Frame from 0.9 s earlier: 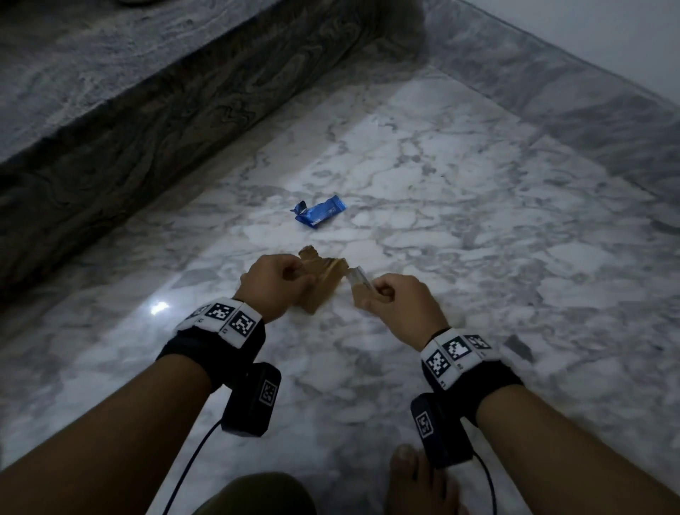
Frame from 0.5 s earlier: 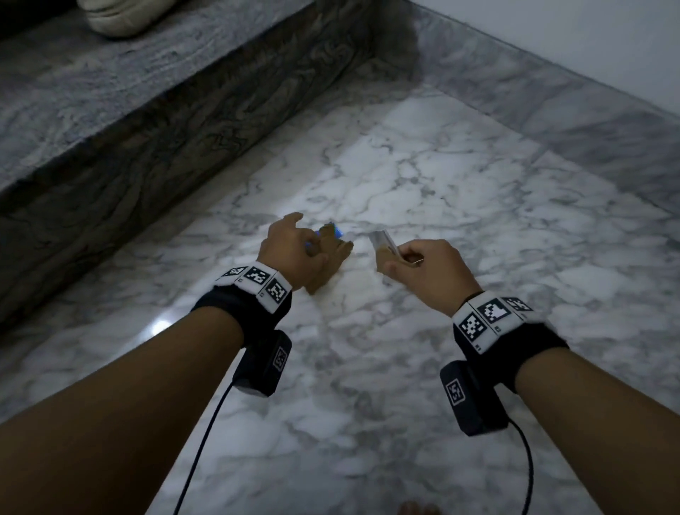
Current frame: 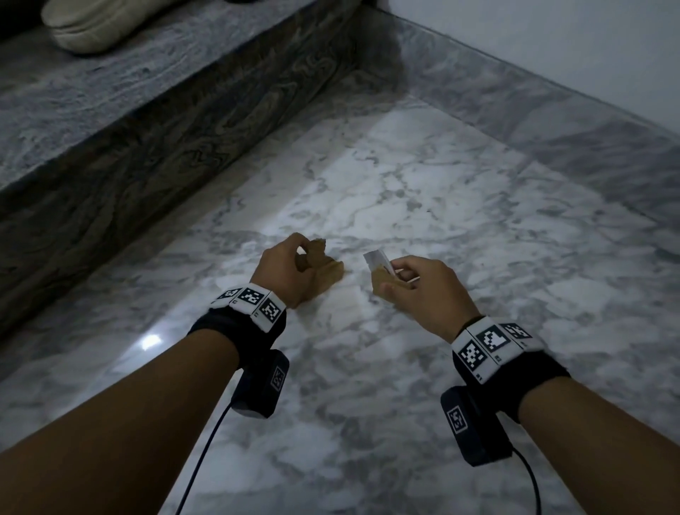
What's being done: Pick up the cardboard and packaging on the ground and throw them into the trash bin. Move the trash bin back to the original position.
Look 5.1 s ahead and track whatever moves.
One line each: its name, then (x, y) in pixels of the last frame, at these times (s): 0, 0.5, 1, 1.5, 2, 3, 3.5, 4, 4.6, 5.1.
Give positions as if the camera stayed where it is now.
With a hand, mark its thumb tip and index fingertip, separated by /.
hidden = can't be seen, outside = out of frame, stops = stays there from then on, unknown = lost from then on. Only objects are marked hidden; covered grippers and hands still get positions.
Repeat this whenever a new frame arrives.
large torn brown cardboard piece: (321, 271) (339, 282) outside hidden hidden hidden hidden hidden hidden hidden
small cardboard scrap with shiny packaging: (380, 271) (424, 294) hidden hidden hidden hidden hidden hidden hidden hidden
left hand: (312, 266)/(315, 252) (332, 274)/(346, 242) unknown
right hand: (375, 277)/(384, 276) (430, 290)/(437, 284) unknown

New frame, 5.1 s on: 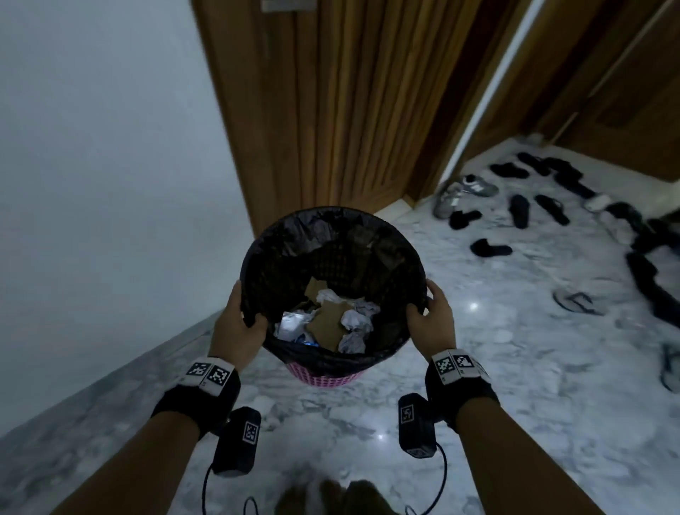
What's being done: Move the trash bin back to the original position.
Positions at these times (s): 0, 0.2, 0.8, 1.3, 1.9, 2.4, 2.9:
large torn brown cardboard piece: (328, 324) (396, 319) outside outside outside outside outside
blue snack wrapper: (306, 340) (376, 329) hidden hidden hidden outside outside
pink trash bin with black liner: (333, 294) (410, 294) outside outside outside outside outside
left hand: (258, 313)/(249, 277) (339, 292)/(332, 252) (666, 291)/(670, 253) outside outside outside outside
right hand: (407, 298)/(418, 278) (486, 318)/(502, 299) outside outside outside outside outside

